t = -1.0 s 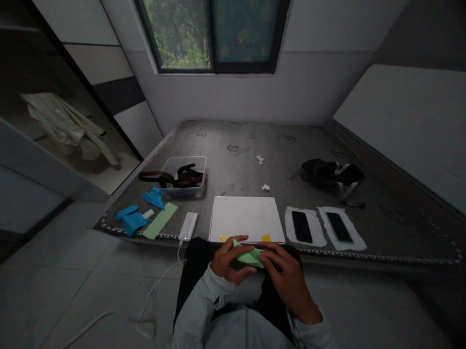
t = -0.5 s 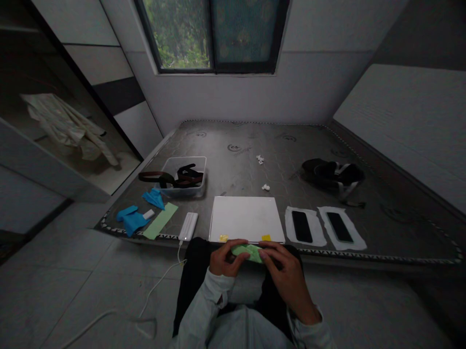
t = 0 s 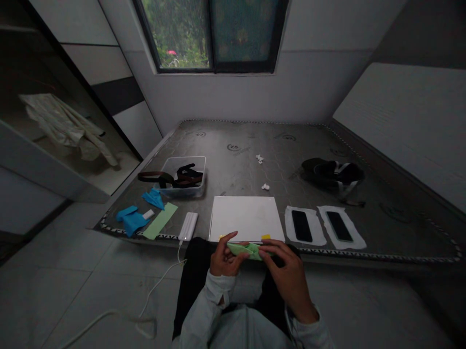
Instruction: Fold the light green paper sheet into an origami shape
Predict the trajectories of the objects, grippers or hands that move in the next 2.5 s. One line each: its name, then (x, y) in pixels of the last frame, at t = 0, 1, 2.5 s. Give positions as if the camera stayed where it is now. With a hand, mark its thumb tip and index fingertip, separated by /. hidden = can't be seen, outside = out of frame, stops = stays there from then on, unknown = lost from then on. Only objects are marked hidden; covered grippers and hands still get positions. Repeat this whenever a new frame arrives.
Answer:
left hand: (248, 252)/(236, 233) (246, 249)/(238, 239) (234, 238)/(234, 247)
right hand: (261, 251)/(258, 251) (254, 258)/(258, 238) (269, 241)/(265, 246)

